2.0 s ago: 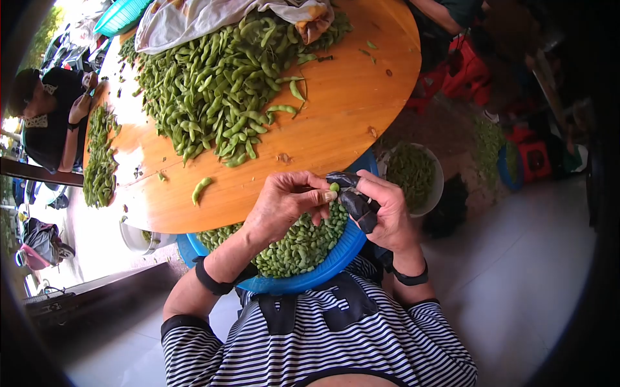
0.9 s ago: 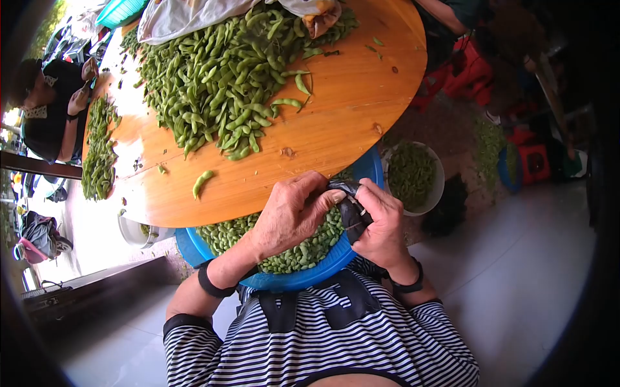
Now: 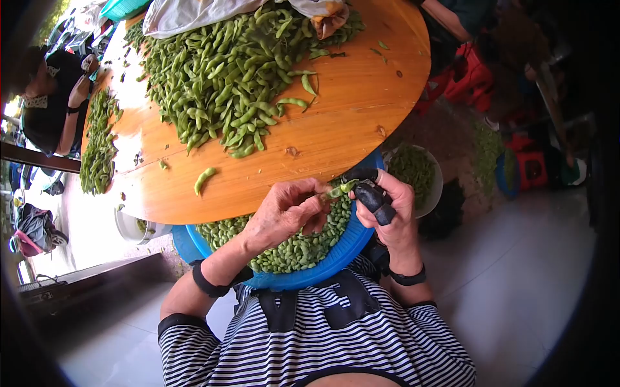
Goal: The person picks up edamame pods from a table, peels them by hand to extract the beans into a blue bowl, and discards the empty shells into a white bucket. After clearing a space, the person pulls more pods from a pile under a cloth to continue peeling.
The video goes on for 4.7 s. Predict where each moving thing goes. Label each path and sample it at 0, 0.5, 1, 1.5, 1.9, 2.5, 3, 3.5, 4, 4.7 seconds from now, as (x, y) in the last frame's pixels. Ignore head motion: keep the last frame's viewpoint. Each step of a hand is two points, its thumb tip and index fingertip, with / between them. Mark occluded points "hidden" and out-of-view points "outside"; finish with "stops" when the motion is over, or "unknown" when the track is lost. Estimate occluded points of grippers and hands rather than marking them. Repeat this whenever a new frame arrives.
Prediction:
green edamame pod: (339, 190) (339, 196) (345, 193) (436, 164) hidden hidden hidden hidden hidden hidden
green edamame pod: (293, 101) (293, 101) (293, 101) (293, 101) (297, 101) (342, 163) (345, 188) (346, 184) (337, 188) (341, 184)
left hand: (326, 197)/(331, 206) (312, 187)/(319, 185) (336, 199)/(340, 202) (324, 219)/(335, 217) (287, 105)/(291, 95) (331, 173)/(331, 176) (327, 189)/(335, 196) (341, 187)/(339, 179) (338, 201)/(342, 185) (335, 186)/(344, 186)
right hand: (374, 191)/(352, 186) (363, 197)/(356, 186) (359, 201)/(352, 189) (448, 185)/(446, 169) (438, 179)/(438, 168) (364, 182)/(345, 184) (364, 192)/(352, 197) (362, 205)/(363, 194) (359, 212)/(362, 199) (352, 209)/(362, 200)

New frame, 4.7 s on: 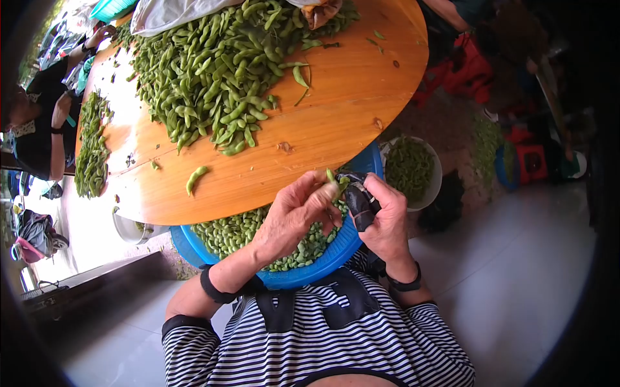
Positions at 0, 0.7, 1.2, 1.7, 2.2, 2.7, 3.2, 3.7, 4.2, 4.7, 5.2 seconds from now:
green edamame pod: (335, 181) (318, 184) (318, 190) (316, 201) (321, 199) (317, 197) (327, 208) (389, 189) hidden hidden hidden
green edamame pod: (299, 76) (299, 76) (299, 76) (299, 76) (299, 76) (299, 76) (299, 76) (299, 76) (314, 111) (330, 155) (334, 174)
left hand: (329, 183)/(339, 183) (323, 194)/(329, 191) (330, 199)/(332, 196) (325, 209)/(329, 191) (317, 212)/(327, 200) (318, 212)/(328, 202) (316, 218)/(330, 211) (312, 214)/(333, 209) (289, 78)/(309, 68) (326, 158)/(325, 163) (317, 167)/(322, 175)
right hand: (348, 206)/(358, 197) (345, 201)/(352, 193) (350, 210)/(346, 183) (353, 216)/(343, 184) (351, 211)/(347, 188) (345, 209)/(338, 179) (345, 212)/(340, 188) (410, 192)/(402, 173) (437, 174)/(437, 160) (350, 181)/(344, 173) (364, 177)/(344, 183)

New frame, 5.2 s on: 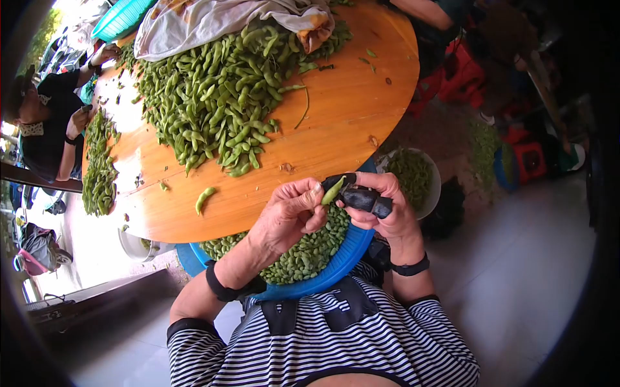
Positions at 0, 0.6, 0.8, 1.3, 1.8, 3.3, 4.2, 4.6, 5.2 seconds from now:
left hand: (317, 186)/(322, 193) (319, 194)/(330, 204) (323, 199)/(327, 202) (323, 196)/(326, 211) (317, 190)/(328, 190) (246, 137)/(257, 126) (326, 203)/(323, 203) (343, 203)/(338, 195) (326, 198)/(339, 188)
right hand: (360, 193)/(343, 199) (356, 213)/(347, 208) (351, 211)/(347, 208) (347, 217)/(345, 207) (346, 214)/(349, 202) (450, 196)/(450, 177) (351, 204)/(341, 208) (359, 219)/(356, 207) (338, 219)/(343, 206)

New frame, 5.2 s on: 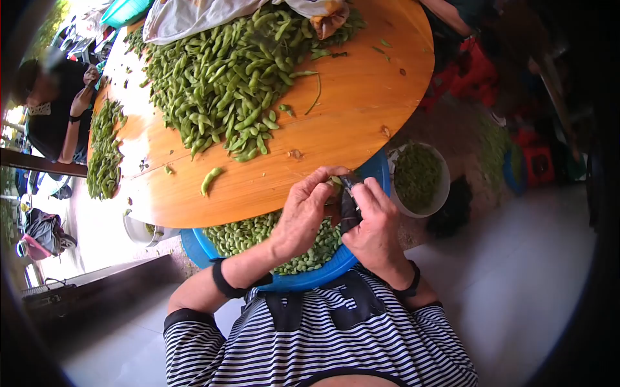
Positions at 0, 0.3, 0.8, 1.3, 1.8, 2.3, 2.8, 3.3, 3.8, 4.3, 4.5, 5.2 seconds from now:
green edamame pod: (270, 124) (270, 124) (293, 142) (321, 167) (340, 191) (340, 203) (336, 197) (334, 195) (325, 204) (435, 172) hidden hidden
left hand: (335, 187)/(349, 177) (338, 188)/(353, 180) (265, 135)/(271, 125) (312, 171)/(313, 167) (327, 202)/(326, 199) (340, 214)/(335, 213) (328, 191)/(334, 211) (325, 198)/(337, 202) (322, 211)/(327, 208) (283, 205)/(292, 191) (240, 164)/(245, 149) (333, 192)/(333, 194)
right hand: (346, 209)/(353, 196) (349, 211)/(354, 195) (451, 196)/(452, 181) (378, 201)/(373, 195) (362, 204)/(349, 207) (358, 217)/(354, 215) (354, 218)/(358, 209) (349, 214)/(351, 203) (346, 224)/(349, 213) (438, 192)/(441, 183) (455, 195)/(457, 180) (355, 211)/(353, 197)

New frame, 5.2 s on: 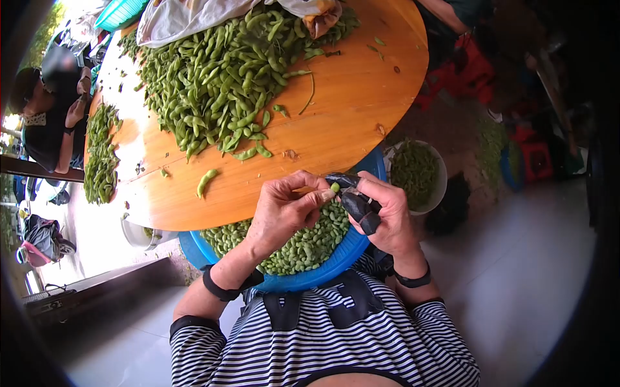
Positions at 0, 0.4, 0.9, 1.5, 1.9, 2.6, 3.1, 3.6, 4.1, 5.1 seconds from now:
green edamame pod: (334, 188) (336, 196) (334, 199) (332, 202) (336, 190) (343, 194) (344, 200) (334, 202) (329, 205) hidden
green edamame pod: (246, 154) (246, 154) (246, 154) (246, 154) (246, 154) (246, 154) (246, 154) (246, 154) (246, 154) (299, 176)
left hand: (329, 191)/(328, 194) (330, 200)/(329, 200) (326, 206)/(323, 208) (322, 209)/(329, 211) (326, 201)/(330, 203) (333, 203)/(331, 208) (333, 204)/(332, 212) (318, 207)/(316, 209) (323, 203)/(333, 206) (290, 182)/(292, 178)
right hand: (351, 210)/(349, 196) (354, 212)/(351, 204) (345, 215)/(348, 203) (345, 214)/(346, 205) (355, 202)/(350, 193) (359, 212)/(359, 224) (358, 212)/(355, 219) (346, 222)/(352, 215) (338, 225)/(342, 212) (356, 203)/(352, 190)

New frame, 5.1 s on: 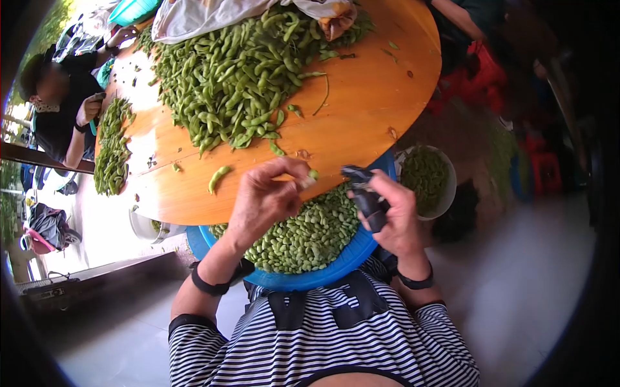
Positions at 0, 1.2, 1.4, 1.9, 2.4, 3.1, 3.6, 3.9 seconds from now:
green edamame pod: (311, 176) (345, 195) (339, 197) (337, 191) (347, 195) hidden hidden hidden
green edamame pod: hidden hidden hidden hidden hidden hidden (309, 127) (361, 179)
left hand: (303, 181)/(305, 177) (347, 198)/(343, 200) (337, 192)/(341, 195) (328, 190)/(341, 186) (333, 197)/(344, 187) (261, 134)/(270, 122) (306, 129)/(313, 129) (354, 181)/(354, 184)
right hand: (366, 205)/(363, 191) (360, 213)/(360, 203) (356, 209)/(357, 204) (353, 212)/(354, 192) (362, 212)/(365, 198) (456, 187)/(456, 177) (386, 187)/(379, 176) (373, 200)/(368, 196)

